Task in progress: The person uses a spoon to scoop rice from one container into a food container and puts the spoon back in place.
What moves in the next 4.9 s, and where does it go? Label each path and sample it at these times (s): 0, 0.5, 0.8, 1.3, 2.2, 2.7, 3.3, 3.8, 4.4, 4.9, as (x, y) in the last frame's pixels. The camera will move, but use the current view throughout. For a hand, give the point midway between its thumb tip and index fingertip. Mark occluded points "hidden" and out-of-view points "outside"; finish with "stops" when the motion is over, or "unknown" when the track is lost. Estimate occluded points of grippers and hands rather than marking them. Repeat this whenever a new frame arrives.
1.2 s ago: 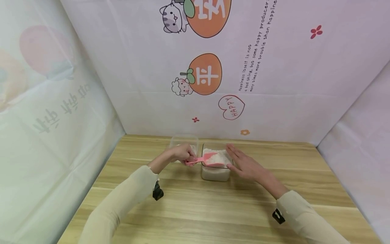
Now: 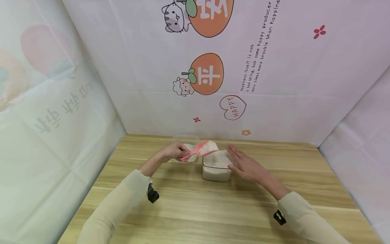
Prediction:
pink plastic scoop: (202, 149) (194, 146) (186, 145) (176, 146) (171, 145) stops
left hand: (193, 155) (185, 153) (178, 152) (170, 153) (166, 152) (165, 152) (166, 153) (165, 151) stops

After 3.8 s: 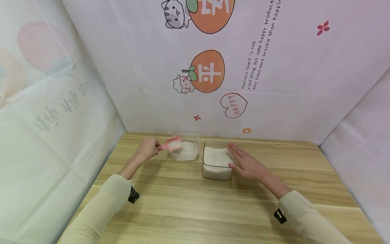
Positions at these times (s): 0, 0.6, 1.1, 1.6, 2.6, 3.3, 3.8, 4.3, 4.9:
pink plastic scoop: (171, 144) (171, 145) (172, 144) (174, 143) (176, 141) (179, 139) (185, 139) (201, 141) (212, 149)
left hand: (166, 149) (164, 147) (165, 148) (166, 147) (168, 145) (170, 142) (179, 143) (193, 143) (202, 147)

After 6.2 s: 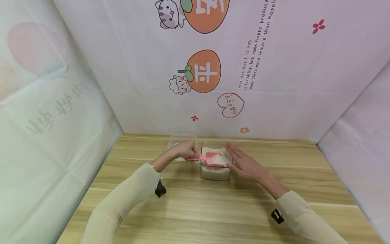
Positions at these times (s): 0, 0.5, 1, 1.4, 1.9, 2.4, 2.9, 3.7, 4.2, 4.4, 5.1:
pink plastic scoop: (210, 158) (208, 154) (205, 151) (200, 149) (189, 146) (179, 145) (173, 143) (171, 144) (173, 144) stops
left hand: (201, 159) (199, 158) (195, 155) (189, 154) (179, 153) (172, 151) (167, 150) stops

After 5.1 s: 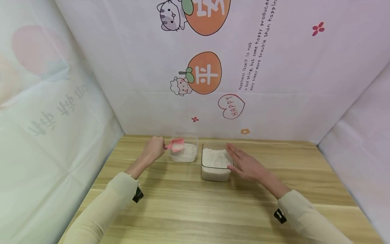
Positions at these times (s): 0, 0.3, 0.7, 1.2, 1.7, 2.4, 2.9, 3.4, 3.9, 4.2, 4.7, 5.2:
pink plastic scoop: (175, 145) (175, 145) (175, 145) (174, 145) (176, 142) (185, 142) (193, 144) (199, 145) (205, 146) (210, 152) (214, 157) (214, 160)
left hand: (168, 150) (168, 149) (169, 147) (168, 147) (167, 145) (177, 146) (185, 147) (187, 147) (195, 145) (201, 149) (213, 149) (209, 157)

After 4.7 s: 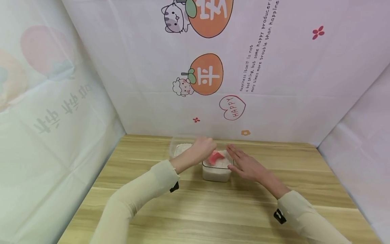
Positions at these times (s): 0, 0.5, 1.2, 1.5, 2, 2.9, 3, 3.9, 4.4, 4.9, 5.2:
pink plastic scoop: (215, 157) (215, 160) (212, 158) (210, 157) (206, 154) (195, 146) (193, 145) (176, 141) (170, 142) stops
left hand: (214, 150) (210, 156) (202, 158) (201, 158) (196, 156) (184, 151) (182, 151) (168, 147) (162, 148) stops

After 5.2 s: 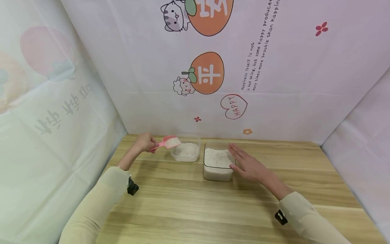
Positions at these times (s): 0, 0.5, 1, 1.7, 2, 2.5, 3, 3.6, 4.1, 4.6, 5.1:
pink plastic scoop: (168, 142) (168, 142) (171, 143) (172, 142) (173, 142) (174, 142) (175, 142) (178, 140) (186, 138) (204, 142) (214, 147)
left hand: (161, 147) (161, 147) (163, 147) (166, 146) (166, 146) (166, 144) (168, 143) (170, 143) (179, 140) (194, 143) (206, 147)

